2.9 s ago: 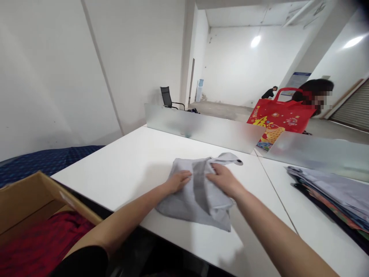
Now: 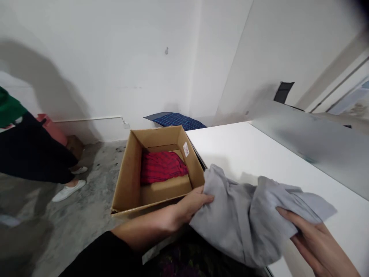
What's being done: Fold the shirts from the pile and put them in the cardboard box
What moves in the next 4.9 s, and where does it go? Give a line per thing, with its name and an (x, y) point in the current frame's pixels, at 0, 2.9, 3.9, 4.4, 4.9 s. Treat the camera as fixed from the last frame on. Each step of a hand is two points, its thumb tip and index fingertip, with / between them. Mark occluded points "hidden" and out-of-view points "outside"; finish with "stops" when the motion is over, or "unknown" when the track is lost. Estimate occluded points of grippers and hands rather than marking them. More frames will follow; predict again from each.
lavender striped shirt: hidden hidden outside outside (323, 266)
left hand: (216, 198)/(217, 190) (274, 211)/(270, 208) outside outside (265, 179)/(256, 178)

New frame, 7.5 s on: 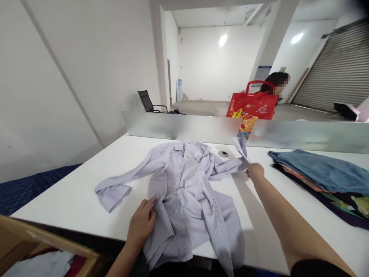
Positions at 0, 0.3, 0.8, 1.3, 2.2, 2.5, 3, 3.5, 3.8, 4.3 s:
lavender striped shirt: (186, 199) (186, 199) (199, 207) (191, 202) (204, 195) (202, 191) (201, 197) (205, 199) (205, 203) (196, 211)
left hand: (151, 209)/(156, 198) (149, 208)/(153, 200) (144, 221)/(151, 218) (164, 177)/(166, 169) (176, 150)/(176, 146) (177, 147)/(176, 149) (175, 160)/(172, 158) (174, 230)/(170, 232) (155, 220)/(153, 224) (131, 227)/(130, 221)
right hand: (235, 160)/(235, 163) (227, 204)/(226, 205) outside (230, 171)/(232, 166) (232, 167)/(236, 172) (231, 151)/(231, 154) (232, 162)/(234, 161) (261, 239)/(264, 244) (275, 244)/(280, 238) (244, 247)/(239, 239)

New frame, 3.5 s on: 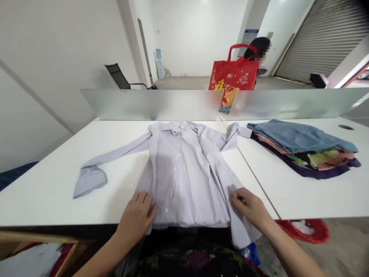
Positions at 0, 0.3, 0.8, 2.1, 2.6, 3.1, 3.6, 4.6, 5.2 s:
lavender striped shirt: (184, 173) (184, 176) (172, 185) (192, 169) (193, 168) (190, 169) (189, 172) (188, 171) (186, 171)
left hand: (155, 205)/(152, 207) (135, 200)/(134, 203) (110, 209)/(110, 204) (173, 146)/(173, 140) (177, 139)/(175, 134) (184, 137)/(183, 132) (169, 139)/(168, 134) (154, 133)/(159, 132) (177, 134)/(179, 132)
right hand: (233, 198)/(236, 202) (245, 200)/(250, 195) (211, 209)/(210, 203) (223, 134)/(221, 130) (215, 125)/(219, 129) (190, 123)/(191, 127) (203, 137)/(204, 133) (191, 129)/(189, 130) (191, 137)/(190, 134)

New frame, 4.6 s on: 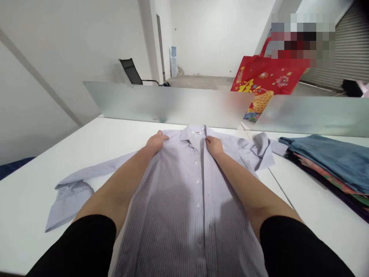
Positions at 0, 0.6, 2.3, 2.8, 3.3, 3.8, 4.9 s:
lavender striped shirt: (199, 192) (197, 193) (198, 199) (202, 206) (202, 213) (204, 221) (203, 207)
left hand: (162, 140)/(167, 139) (189, 145)/(192, 141) (198, 186)/(197, 186) (199, 202)/(199, 203) (196, 273)/(194, 274) outside outside
right hand: (207, 139)/(204, 140) (206, 150)/(206, 145) (207, 215)/(206, 194) (211, 224)/(210, 213) outside outside (213, 180)/(212, 176)

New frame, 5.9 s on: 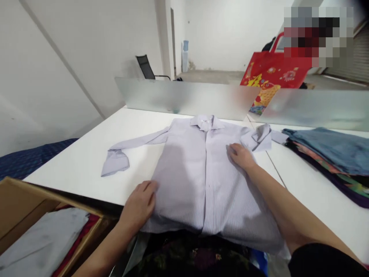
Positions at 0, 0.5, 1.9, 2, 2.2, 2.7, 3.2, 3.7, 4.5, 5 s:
lavender striped shirt: (206, 171) (205, 170) (210, 178) (210, 178) (206, 170) (205, 168) (209, 169) (206, 170) (207, 169) (207, 172)
left hand: (152, 193)/(157, 186) (143, 219)/(135, 213) (217, 191)/(222, 176) (220, 187)/(225, 173) (219, 176)/(221, 163) (219, 176)/(221, 163) (218, 176)/(221, 164) (220, 175)/(222, 163) (197, 130)/(200, 128) (182, 148)/(193, 138)

